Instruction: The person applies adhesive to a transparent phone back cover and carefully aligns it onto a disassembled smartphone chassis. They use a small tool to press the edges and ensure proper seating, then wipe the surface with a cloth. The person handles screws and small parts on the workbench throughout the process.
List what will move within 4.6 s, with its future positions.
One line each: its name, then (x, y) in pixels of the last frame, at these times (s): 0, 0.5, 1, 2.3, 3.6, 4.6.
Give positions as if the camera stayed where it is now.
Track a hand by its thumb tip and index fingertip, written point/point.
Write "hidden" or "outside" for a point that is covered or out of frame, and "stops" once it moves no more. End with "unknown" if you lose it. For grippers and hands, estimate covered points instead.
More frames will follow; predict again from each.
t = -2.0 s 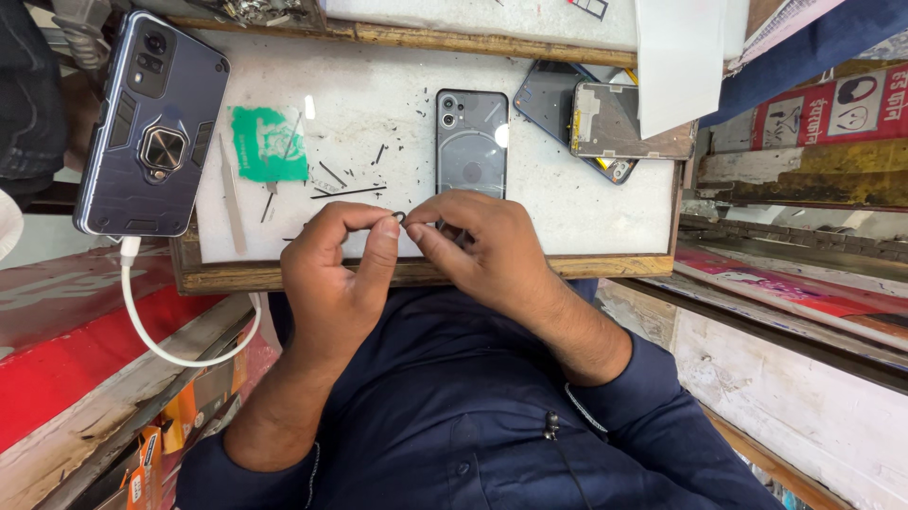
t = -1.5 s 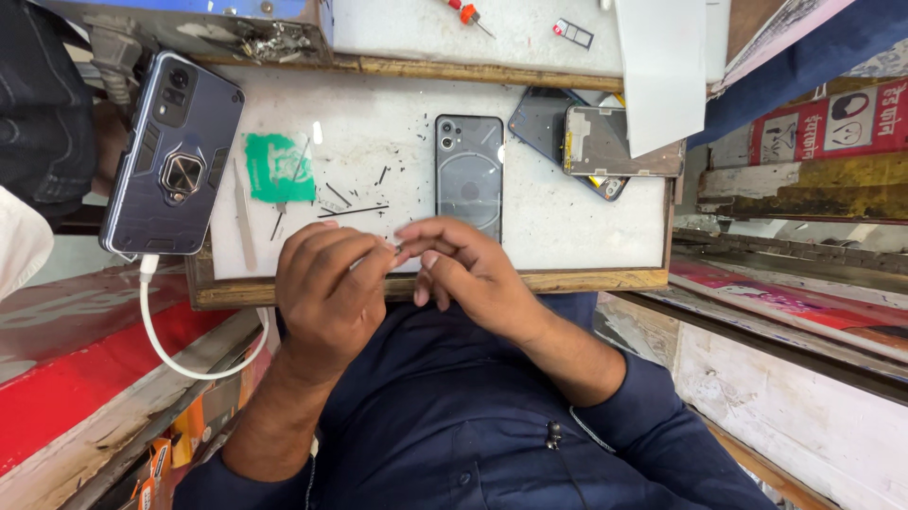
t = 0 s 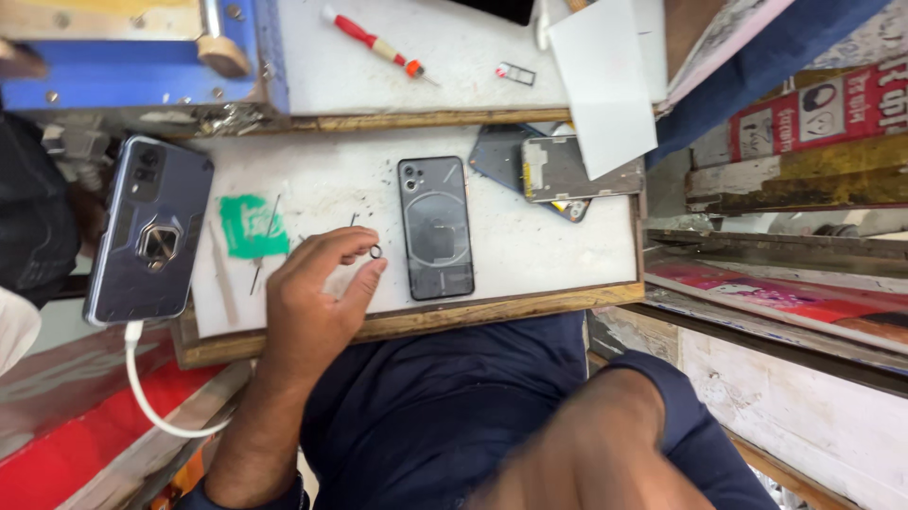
small black camera lens ring: (376, 252) hidden hidden (397, 192) (399, 194) hidden
left hand: (382, 264)/(372, 241) (448, 276)/(446, 255) (446, 278)/(444, 257) (399, 207)/(395, 176) (393, 186)/(384, 179) (406, 191)/(388, 189)

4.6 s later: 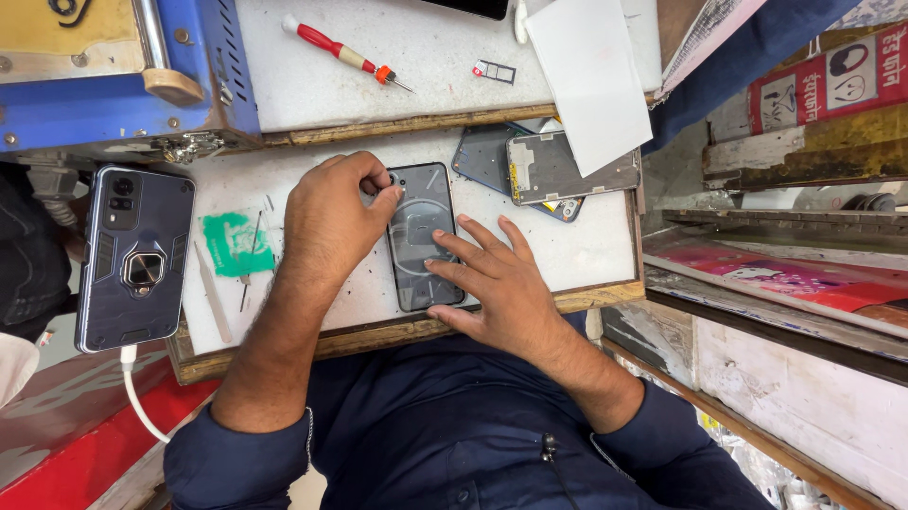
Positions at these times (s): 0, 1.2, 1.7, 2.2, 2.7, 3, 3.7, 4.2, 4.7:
transparent phone back cover with black border: (424, 235) (424, 235) (424, 235) (424, 235) (420, 234) (419, 240) (426, 282) (419, 294) (418, 286)
small black camera lens ring: hidden (390, 178) (394, 179) hidden hidden hidden (399, 244) stops
left hand: (399, 192)/(381, 191) (388, 176)/(372, 178) (397, 187)/(373, 185) (375, 168)/(382, 159) (377, 169)/(381, 160) (391, 202)/(390, 163) (396, 260)/(399, 230) (397, 261)/(399, 255) (388, 251)/(342, 205)
right hand: (434, 320)/(430, 267) (434, 320)/(432, 269) (436, 318)/(433, 268) (439, 318)/(434, 267) (440, 308)/(428, 271) (440, 309)/(427, 274) (455, 283)/(446, 251) (450, 299)/(444, 268) (449, 293)/(440, 261)

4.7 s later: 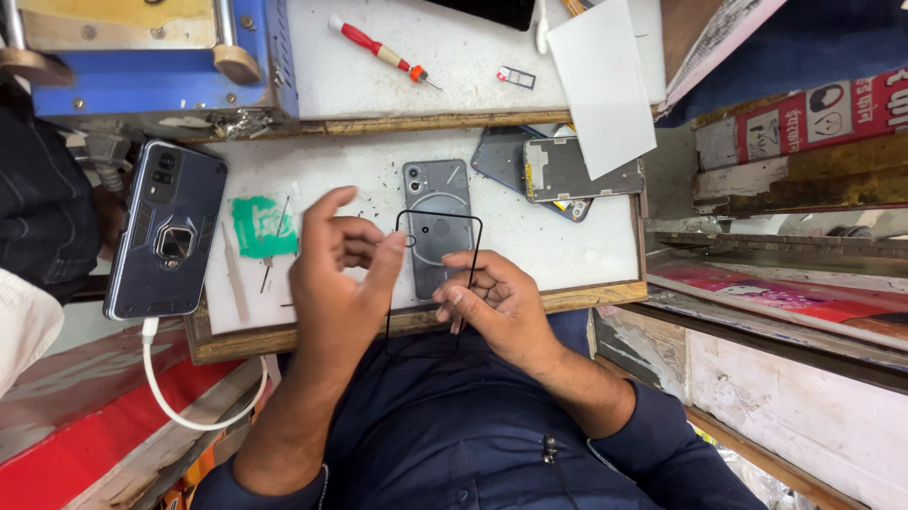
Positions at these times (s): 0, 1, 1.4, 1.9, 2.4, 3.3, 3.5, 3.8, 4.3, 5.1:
transparent phone back cover with black border: (431, 279) (405, 292) (407, 294) (434, 263) (449, 275) (467, 295) (471, 299) (470, 299) (463, 300) (444, 265)
small black camera lens ring: (410, 241) (450, 246) (446, 246) hidden hidden hidden hidden hidden (385, 83) (385, 83)
left hand: (404, 244)/(361, 199) (343, 315)/(417, 272) (355, 323)/(416, 272) (440, 313)/(417, 262) (439, 286)/(428, 252) (391, 133)/(386, 128) (381, 78)/(374, 74) (376, 86)/(366, 60) (430, 317)/(434, 300) (420, 277)/(411, 271)
right hand: (456, 292)/(448, 262) (473, 250)/(446, 240) (468, 246)/(445, 240) (478, 231)/(462, 201) (462, 252)/(465, 213) (478, 255)/(475, 230) (479, 252)/(474, 226) (477, 254)/(470, 227) (471, 257)/(467, 225) (571, 179)/(573, 153)

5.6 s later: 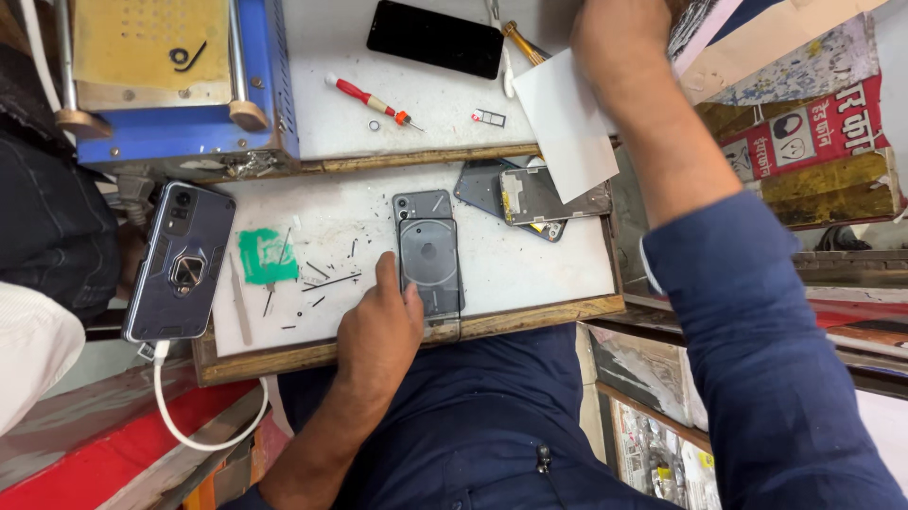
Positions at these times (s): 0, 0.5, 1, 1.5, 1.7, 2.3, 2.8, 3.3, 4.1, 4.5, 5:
crumpled adhesive tube: hidden hidden (443, 318) (370, 330) (362, 327) (392, 313) stops
black adhesive tube cap: hidden hidden hidden (423, 339) (410, 344) (433, 329) (434, 328) stops
left hand: (415, 290)/(385, 256) (400, 306)/(375, 271) (432, 338)/(418, 307) (368, 324)/(370, 315) (357, 320)/(364, 314) (385, 309)/(392, 306) (387, 309)/(393, 305) stops

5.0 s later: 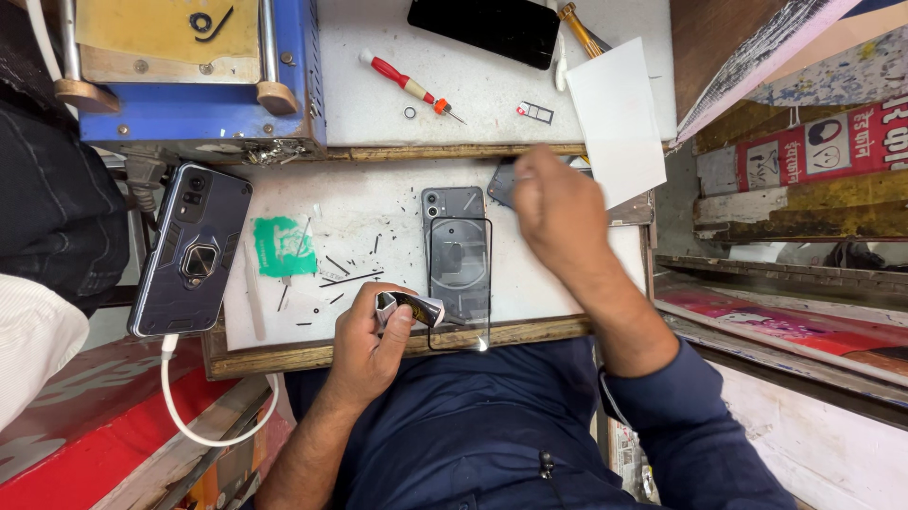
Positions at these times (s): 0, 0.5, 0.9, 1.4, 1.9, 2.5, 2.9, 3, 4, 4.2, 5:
crumpled adhesive tube: (410, 307) (372, 317) (415, 342) (443, 336) (430, 326) (435, 324) (440, 324) (452, 328) (452, 333) (337, 300) (417, 315)
black adhesive tube cap: (454, 320) (420, 333) hidden hidden hidden hidden hidden hidden hidden hidden hidden
left hand: (405, 308)/(407, 298) (365, 310)/(375, 305) (417, 343)/(403, 321) (443, 348)/(435, 317) (436, 327)/(419, 306) (443, 328)/(429, 304) (447, 335)/(435, 313) (458, 339)/(447, 322) (437, 326)/(427, 314) (344, 302)/(341, 299) (406, 311)/(420, 312)
right hand: (527, 174)/(524, 169) (610, 262)/(612, 261) (442, 369)/(447, 390) (474, 323)/(471, 344) (457, 326)/(455, 317) (466, 321)/(458, 322) (481, 319)/(476, 311) (486, 329)/(485, 324) (494, 331)/(497, 333) (545, 285)/(546, 286) (488, 303)/(500, 251)

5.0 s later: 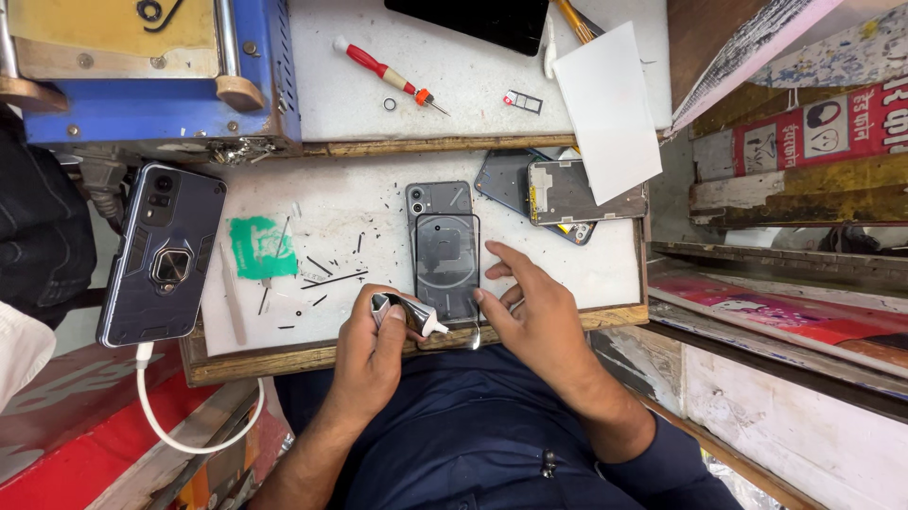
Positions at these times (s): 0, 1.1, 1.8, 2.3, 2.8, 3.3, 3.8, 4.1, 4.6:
transparent phone back cover with black border: (447, 280) (456, 308) (456, 299) stops
crumpled adhesive tube: (407, 312) (356, 321) (333, 297) (360, 290) (393, 280) (401, 281) (400, 276) (393, 276) (402, 281)
left hand: (396, 308)/(411, 308) (334, 320)/(354, 309) (310, 315)/(322, 274) (370, 295)/(360, 265) (386, 288)/(387, 256) (394, 286)/(393, 254) (394, 277)/(392, 248) (385, 280)/(384, 249) (396, 286)/(394, 254)
right hand: (479, 298)/(492, 244) (480, 296)/(463, 269) (477, 288)/(459, 262) stops

